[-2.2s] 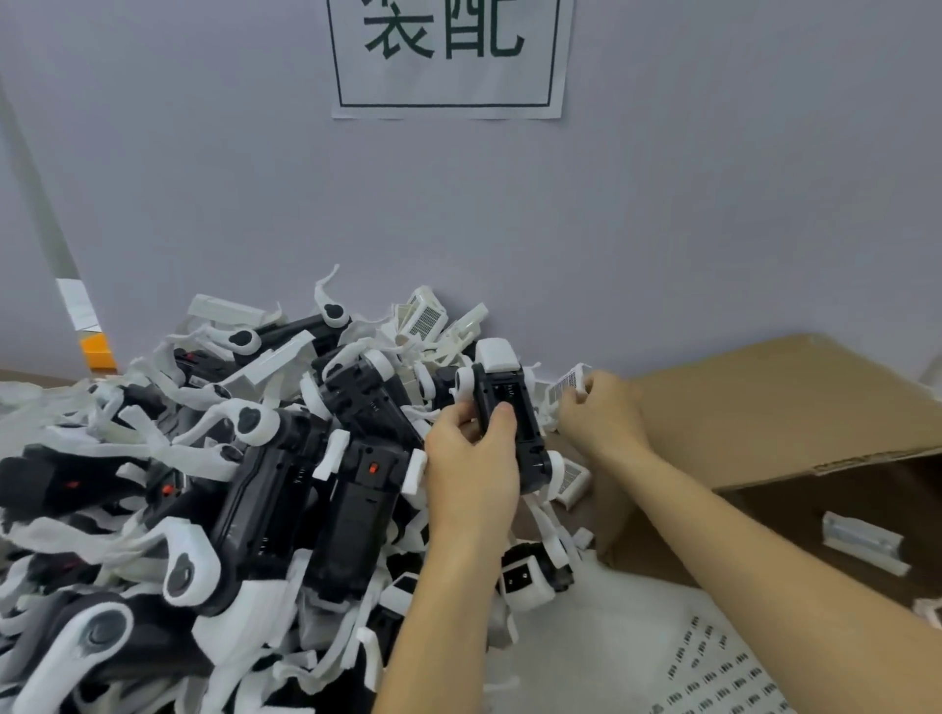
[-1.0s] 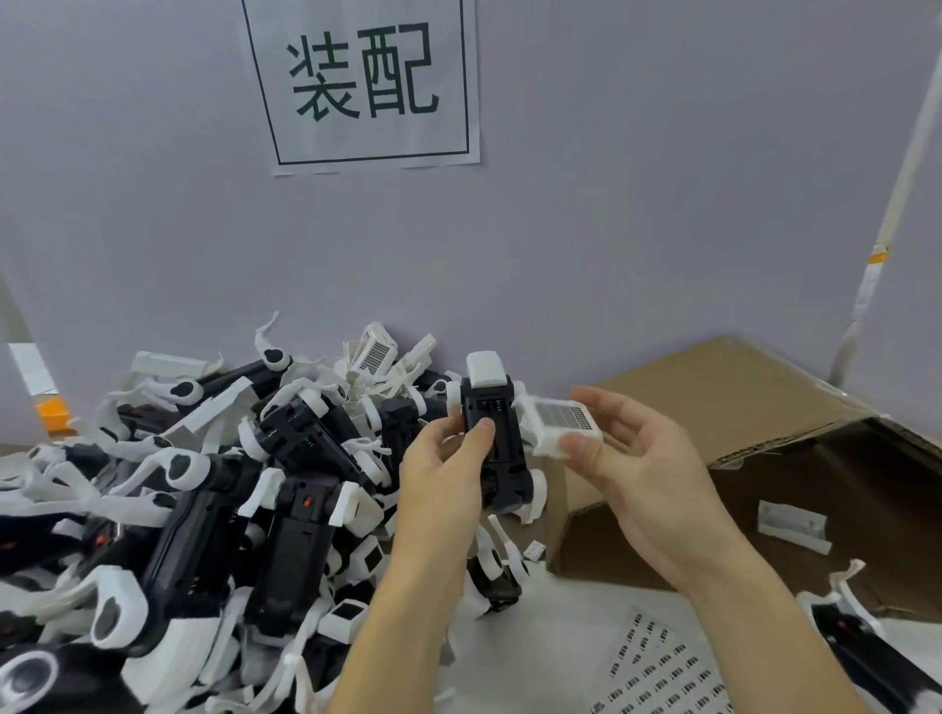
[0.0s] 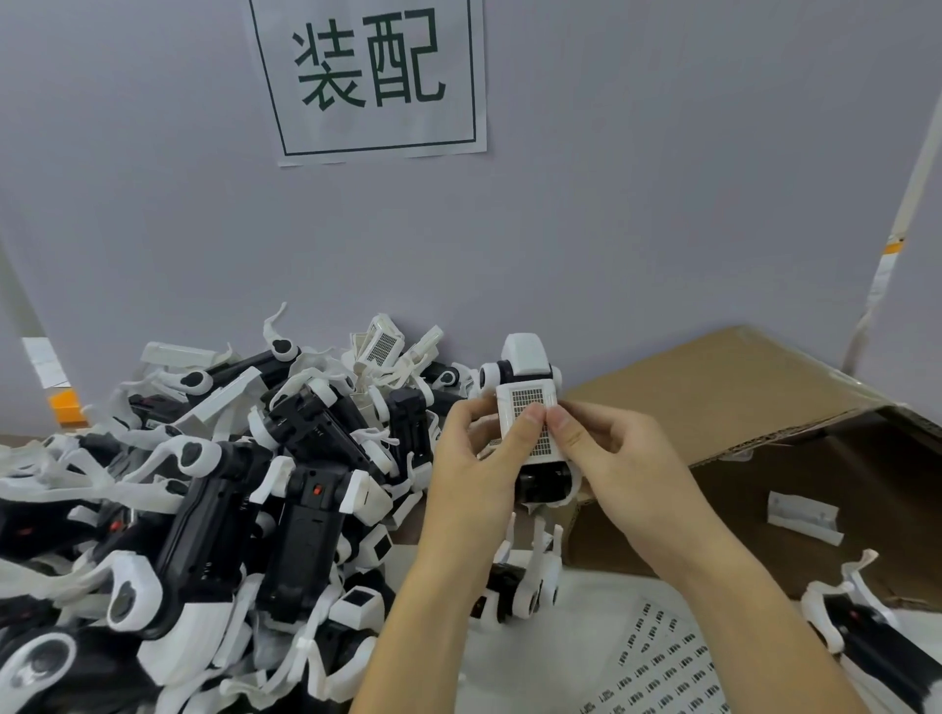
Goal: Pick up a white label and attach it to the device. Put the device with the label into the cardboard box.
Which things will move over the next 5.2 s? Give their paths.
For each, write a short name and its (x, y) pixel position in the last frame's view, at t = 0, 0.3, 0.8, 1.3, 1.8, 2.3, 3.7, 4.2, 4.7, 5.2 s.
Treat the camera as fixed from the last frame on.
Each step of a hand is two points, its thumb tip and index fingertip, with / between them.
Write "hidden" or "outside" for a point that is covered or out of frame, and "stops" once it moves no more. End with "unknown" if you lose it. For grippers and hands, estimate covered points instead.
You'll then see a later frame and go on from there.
black and white robot dog toy: (531, 423) (532, 421) (538, 423) (538, 436) (538, 442) (539, 435) (532, 411) (565, 399) (594, 401) (580, 419)
white cover with grid label: (530, 420) (535, 420) (535, 421) (538, 437) (536, 443) (537, 437) (529, 402) (574, 402) (588, 407) (602, 412)
left hand: (536, 411)/(523, 395) (524, 399)/(519, 393) (509, 401)/(532, 395) (516, 396)/(549, 414) (510, 401)/(554, 439) (518, 402)/(550, 428) (542, 420)/(540, 393) (527, 409)/(563, 396) (466, 406)/(499, 389) (461, 379)/(499, 369)
right hand: (545, 407)/(519, 404) (551, 403)/(526, 402) (548, 407)/(524, 407) (547, 396)/(514, 423) (541, 400)/(518, 423) (545, 401)/(523, 401) (553, 409)/(545, 392) (550, 417)/(550, 411) (610, 401)/(544, 401) (597, 465)/(554, 413)

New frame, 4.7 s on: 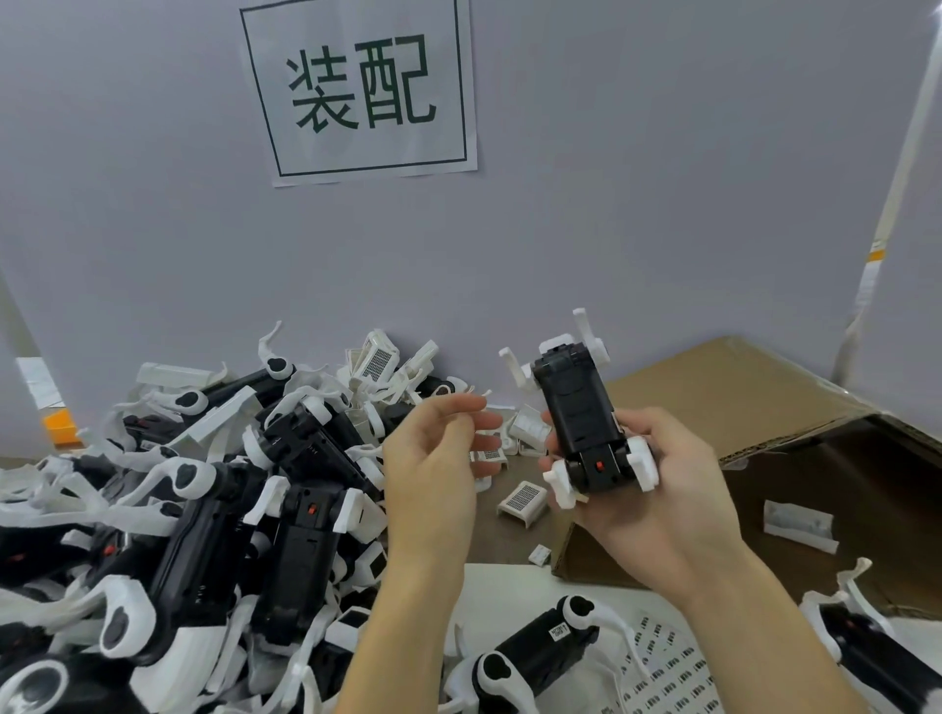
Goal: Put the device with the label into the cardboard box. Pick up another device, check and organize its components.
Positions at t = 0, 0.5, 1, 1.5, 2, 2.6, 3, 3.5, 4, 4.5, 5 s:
black and white robot dog toy: (581, 417) (569, 434) (548, 454) (535, 448) (516, 463) (779, 332) outside hidden hidden hidden hidden
white cover with grid label: (580, 421) (594, 426) (555, 449) (532, 435) (516, 453) (779, 437) outside hidden hidden hidden hidden
black and white robot dog toy: (537, 654) (537, 654) (537, 654) (537, 654) (537, 654) (537, 654) (537, 654) (533, 651) (545, 517) (546, 421) (496, 430)
left hand: (459, 421)/(491, 404) (454, 395)/(491, 385) (488, 418)/(512, 410) (458, 397)/(489, 402) (448, 397)/(476, 405) (421, 412)/(433, 389) (445, 439)/(466, 422) (481, 460)/(506, 454) (466, 449)/(494, 437) (513, 409)/(552, 475) (487, 424)/(513, 431)
right hand: (600, 415)/(536, 415) (589, 479)/(546, 427) (555, 489)/(538, 406) (548, 452)/(536, 389) (520, 497)/(505, 460) (752, 316)/(740, 311) (570, 442)/(548, 429) (553, 682)/(499, 623) (548, 548)/(536, 519) (528, 440)/(556, 422) (468, 491)/(487, 430)

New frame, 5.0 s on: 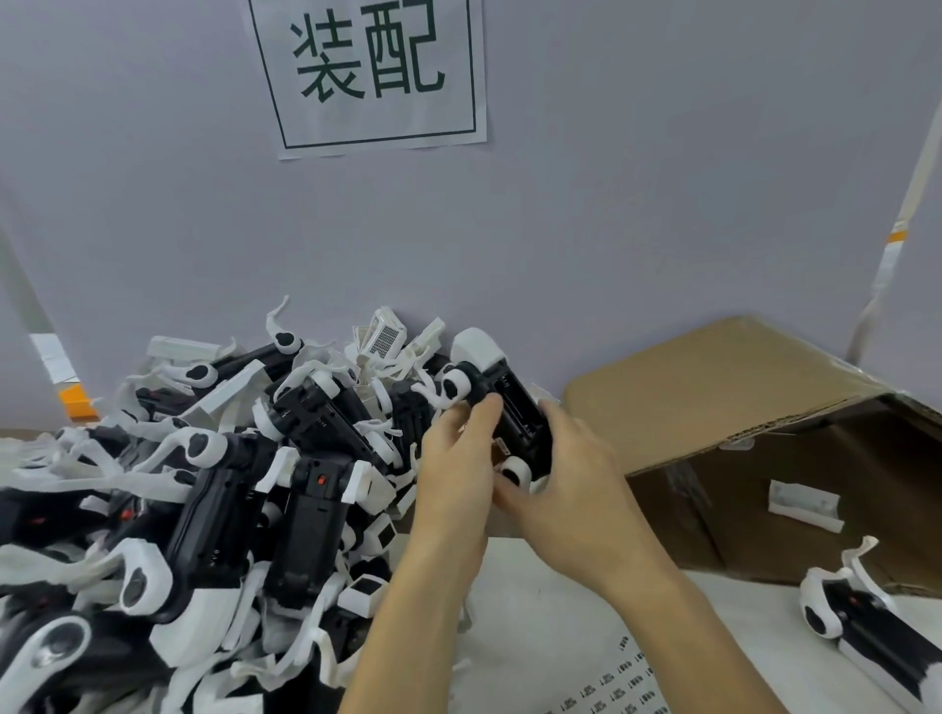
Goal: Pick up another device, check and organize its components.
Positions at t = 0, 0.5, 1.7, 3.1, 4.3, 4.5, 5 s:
black and white robot dog toy: (503, 405) (520, 398) (579, 432) (487, 406) stops
left hand: (494, 400)/(520, 407) (516, 386)/(532, 387) (568, 470)/(592, 455) (476, 381)/(506, 377) (475, 385)/(506, 384) (472, 383)/(508, 387) (481, 391)/(511, 389)
right hand: (475, 464)/(494, 405) (491, 467)/(498, 430) (551, 412)/(580, 371) (510, 437)/(492, 429) (502, 446)/(488, 429) (502, 454)/(485, 430) (508, 453)/(491, 435)

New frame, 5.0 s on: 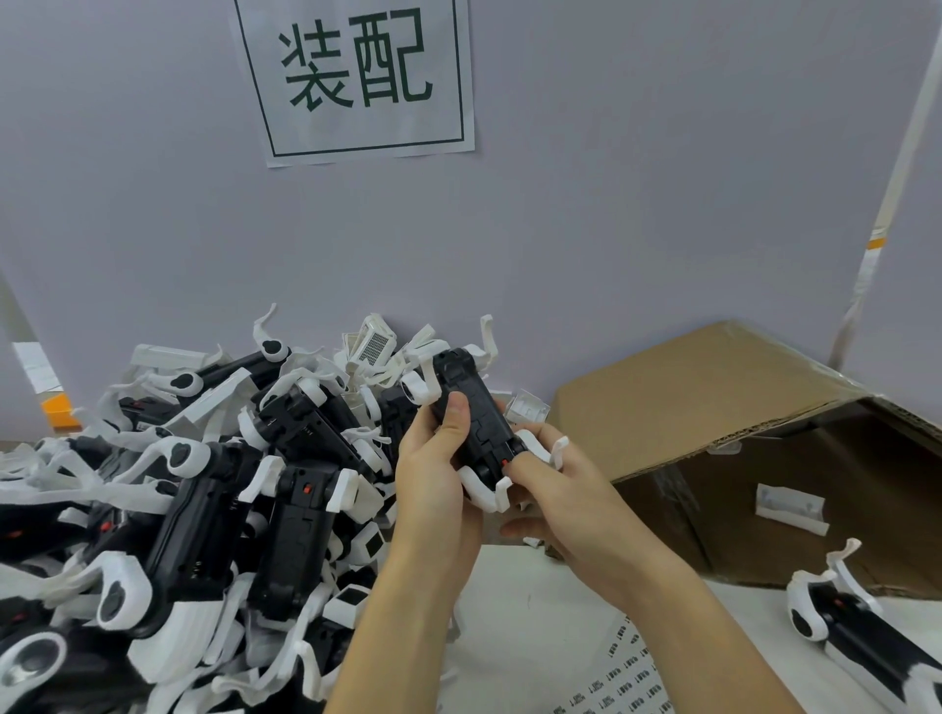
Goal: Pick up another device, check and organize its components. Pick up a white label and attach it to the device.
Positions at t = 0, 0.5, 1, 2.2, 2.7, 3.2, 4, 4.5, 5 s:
black and white robot dog toy: (477, 417) (460, 428) (494, 435) (462, 489) (469, 467) (503, 471) (510, 448) stops
white cover with grid label: hidden hidden hidden hidden (521, 397) (523, 450) (510, 445) (505, 456) (509, 448)
left hand: (468, 398)/(497, 396) (463, 395)/(467, 390) (517, 423)/(497, 415) (484, 471)/(471, 490) (491, 460)/(469, 457) (479, 442)/(491, 436) (507, 427)/(507, 419) (487, 421)/(516, 428) (489, 413)/(518, 419)
right hand: (495, 459)/(479, 441) (508, 460)/(491, 427) (529, 424)/(506, 423) (514, 494)/(503, 480) (504, 417)/(519, 361) (521, 490)/(514, 409) (519, 428)/(501, 449) (513, 425)/(485, 435) (525, 405)/(487, 436)

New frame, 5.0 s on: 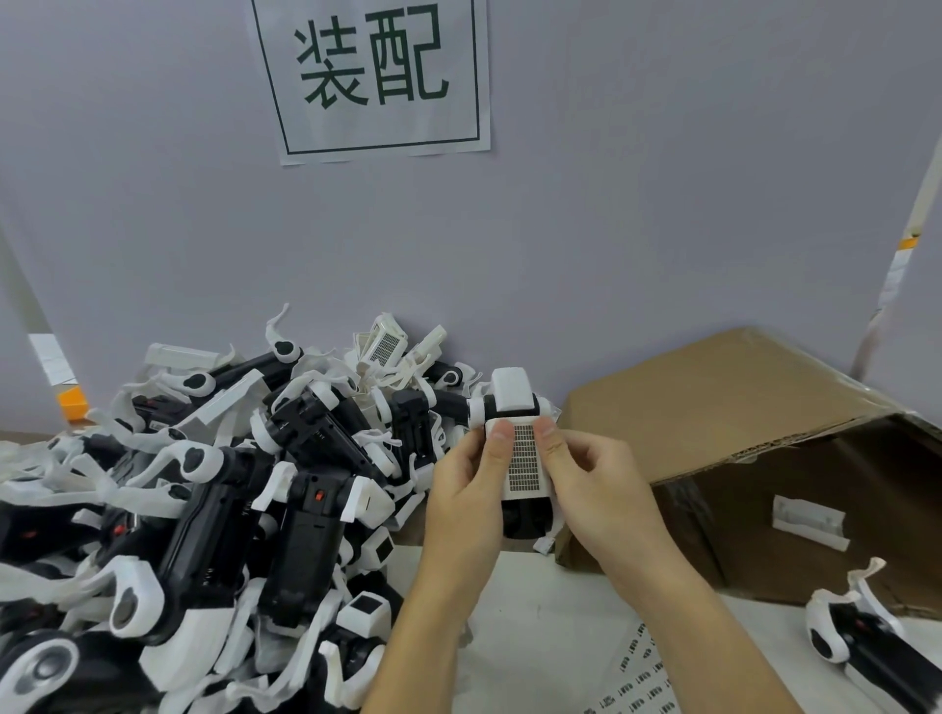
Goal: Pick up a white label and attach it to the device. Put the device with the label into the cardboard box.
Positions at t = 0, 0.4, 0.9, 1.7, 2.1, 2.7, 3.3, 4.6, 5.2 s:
black and white robot dog toy: (521, 456) (517, 460) (519, 455) (517, 454) (530, 446) (512, 434) (567, 446) (532, 432) (515, 428)
white cover with grid label: (523, 458) (518, 463) (520, 455) (517, 453) (530, 446) (517, 431) hidden (532, 422) (528, 415)
left hand: (504, 422)/(532, 427) (498, 423)/(530, 443) (504, 434)/(535, 435) (503, 449)/(528, 434) (524, 471)/(533, 424) (515, 431)/(531, 413) (471, 446)/(503, 437) (453, 419)/(478, 414) (414, 412)/(424, 388)
right hand: (541, 415)/(500, 444) (524, 422)/(496, 446) (534, 429)/(502, 439) (520, 452)/(505, 425) (541, 447)/(521, 419) (525, 433)/(512, 422) (576, 433)/(548, 451) (536, 452)/(566, 353) (530, 452)/(531, 467)

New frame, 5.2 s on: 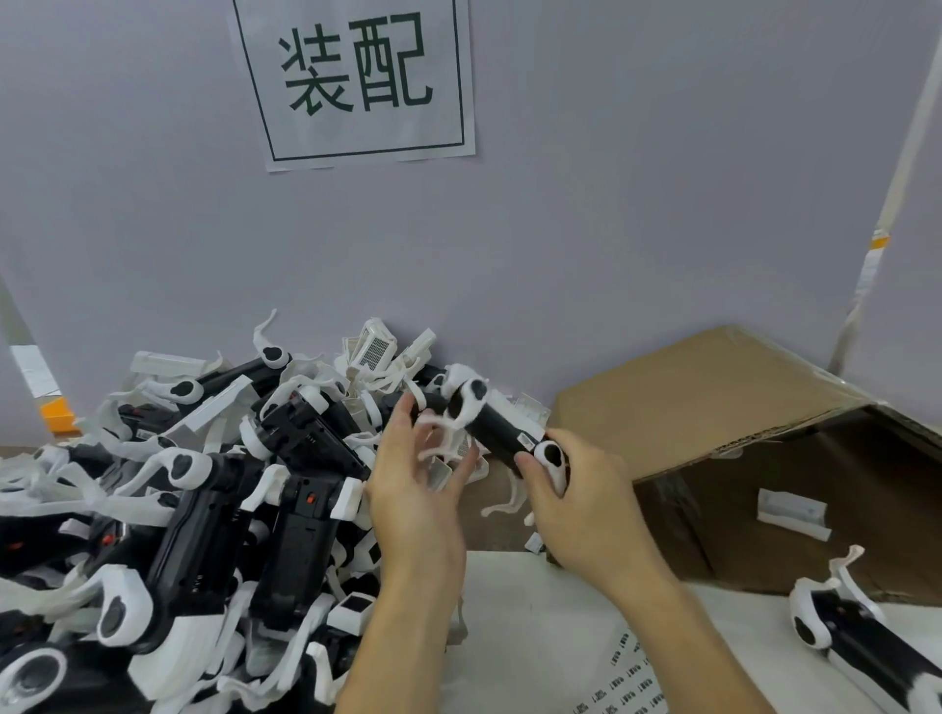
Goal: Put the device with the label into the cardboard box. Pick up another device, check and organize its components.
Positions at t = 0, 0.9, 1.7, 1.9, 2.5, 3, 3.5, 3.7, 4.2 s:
black and white robot dog toy: (503, 427) outside hidden hidden hidden hidden hidden hidden hidden
white cover with grid label: (515, 414) outside hidden hidden hidden hidden hidden hidden hidden
black and white robot dog toy: (433, 400) (433, 400) (436, 408) (437, 406) (521, 444) (534, 430) (489, 397) (494, 397) (508, 393)
left hand: (404, 413)/(413, 390) (444, 443)/(471, 431) (436, 474)/(459, 454) (437, 473)/(462, 454) (490, 467)/(495, 443) (555, 474)/(545, 474) (476, 388)/(524, 405) (483, 384)/(524, 395) (496, 387)/(526, 389)
right hand: (519, 451)/(520, 465) (577, 429)/(556, 429) (454, 424)/(442, 395) (454, 420)/(452, 406) (535, 398)/(502, 371) (521, 423)/(519, 358) (484, 467)/(481, 426) (475, 485)/(485, 409) (479, 480)/(491, 407)

